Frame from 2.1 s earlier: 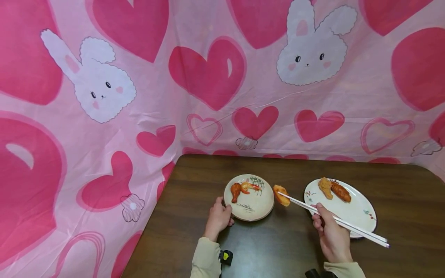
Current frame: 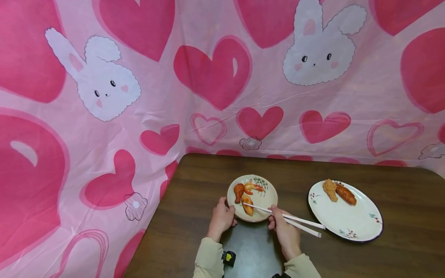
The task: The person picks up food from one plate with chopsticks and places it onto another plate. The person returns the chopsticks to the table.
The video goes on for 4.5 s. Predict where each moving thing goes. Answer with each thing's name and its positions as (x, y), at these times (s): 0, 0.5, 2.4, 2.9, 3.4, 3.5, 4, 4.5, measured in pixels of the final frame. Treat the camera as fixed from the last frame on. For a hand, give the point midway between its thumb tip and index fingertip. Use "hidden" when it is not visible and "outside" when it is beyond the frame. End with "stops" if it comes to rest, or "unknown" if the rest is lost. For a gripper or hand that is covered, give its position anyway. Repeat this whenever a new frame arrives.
pair of white chopsticks: (283, 217) (290, 218) hidden hidden hidden (367, 213) (372, 229) (372, 234)
breaded fried chicken drumstick: (330, 190) (330, 190) (330, 190) (330, 191) (330, 193) (330, 193) (329, 202) (329, 204)

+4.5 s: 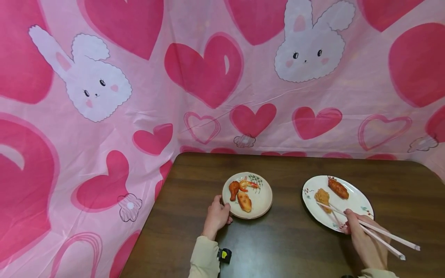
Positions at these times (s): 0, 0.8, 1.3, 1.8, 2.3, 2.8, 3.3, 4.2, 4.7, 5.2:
pair of white chopsticks: (364, 226) (366, 228) (365, 230) (365, 230) (359, 232) (343, 228) (319, 226) (295, 221) (287, 219) (285, 221)
breaded fried chicken drumstick: (323, 199) (321, 197) (322, 195) (322, 193) (314, 189) (299, 187) (277, 187) (260, 194) (256, 196) (255, 198)
right hand: (351, 221) (352, 222) (352, 222) (352, 221) (343, 220) (328, 219) (304, 215) (283, 216) (276, 212) (273, 215)

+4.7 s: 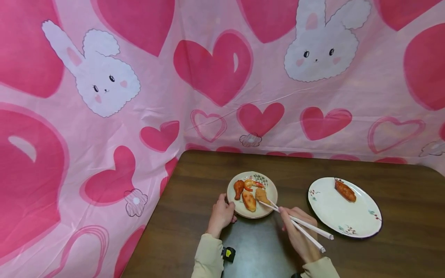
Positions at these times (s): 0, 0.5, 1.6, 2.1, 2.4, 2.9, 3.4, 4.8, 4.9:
pair of white chopsticks: (293, 220) (291, 222) (303, 227) (315, 229) (350, 220) (374, 216) (367, 214) (406, 207) (406, 206)
reddish-brown glazed chicken wing: (346, 191) (346, 191) (346, 191) (346, 191) (346, 191) (346, 191) (346, 191) (358, 195) (357, 195)
right hand: (281, 213) (279, 215) (290, 221) (300, 220) (337, 207) (366, 205) (362, 206) (399, 196) (398, 197)

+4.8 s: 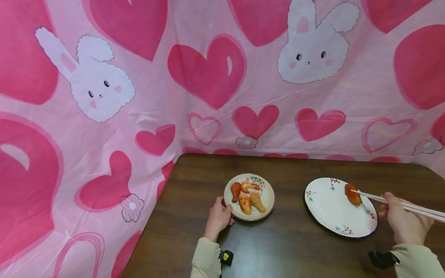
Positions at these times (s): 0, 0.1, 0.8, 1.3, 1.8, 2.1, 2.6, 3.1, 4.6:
pair of white chopsticks: (400, 205) (400, 204) (397, 209) (392, 223) (390, 231) (390, 232) (387, 230) (362, 219) (287, 196)
reddish-brown glazed chicken wing: (353, 195) (352, 195) (351, 198) (335, 206) (329, 208) (330, 207) (324, 202) (303, 196) (262, 194)
right hand: (393, 195) (392, 195) (390, 199) (381, 213) (376, 220) (376, 221) (372, 217) (345, 206) (278, 197)

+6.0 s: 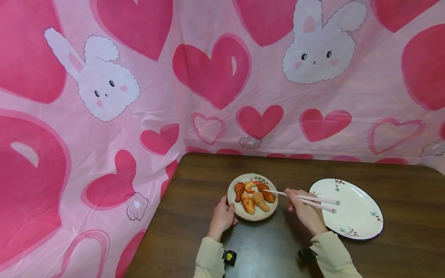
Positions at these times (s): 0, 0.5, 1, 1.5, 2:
pair of white chopsticks: (300, 198) (302, 199) (311, 200) (322, 218) (302, 249)
right hand: (288, 196) (290, 197) (296, 197) (305, 207) (297, 246)

